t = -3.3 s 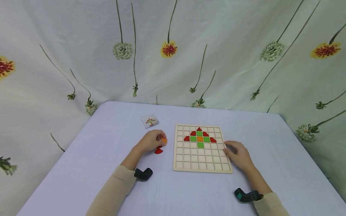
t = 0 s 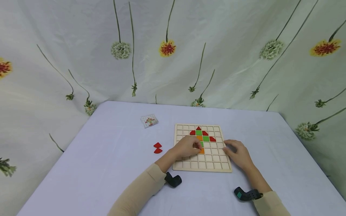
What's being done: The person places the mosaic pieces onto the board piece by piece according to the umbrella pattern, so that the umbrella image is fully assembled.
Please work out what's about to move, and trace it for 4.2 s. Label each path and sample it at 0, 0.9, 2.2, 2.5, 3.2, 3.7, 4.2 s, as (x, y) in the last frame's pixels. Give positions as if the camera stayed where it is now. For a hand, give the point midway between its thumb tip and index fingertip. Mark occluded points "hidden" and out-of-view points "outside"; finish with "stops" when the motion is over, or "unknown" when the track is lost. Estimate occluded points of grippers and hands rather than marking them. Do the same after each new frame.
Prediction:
red quarter-circle mosaic tile: (157, 145) hidden (158, 145) (157, 144) (171, 143) (186, 149) (196, 154)
left hand: (193, 150) (168, 144) (151, 145) (150, 145) (164, 143) (178, 148) (189, 153)

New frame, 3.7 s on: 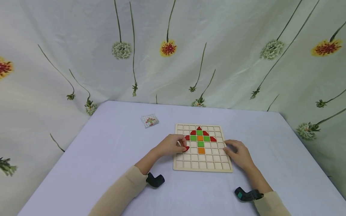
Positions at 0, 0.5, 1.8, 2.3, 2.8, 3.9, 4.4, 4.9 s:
red quarter-circle mosaic tile: (187, 149) (196, 154) (202, 157) stops
left hand: (179, 148) (189, 153) (195, 155) (194, 154) (176, 149) (153, 150) (154, 151) (159, 149)

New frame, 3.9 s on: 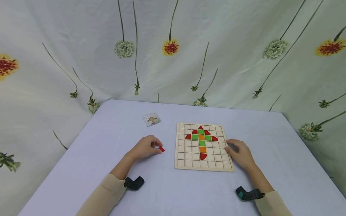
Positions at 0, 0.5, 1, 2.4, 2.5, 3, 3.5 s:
red quarter-circle mosaic tile: (162, 149) (161, 149) (166, 147) (196, 155) stops
left hand: (155, 148) (156, 150) (160, 148) (191, 154) stops

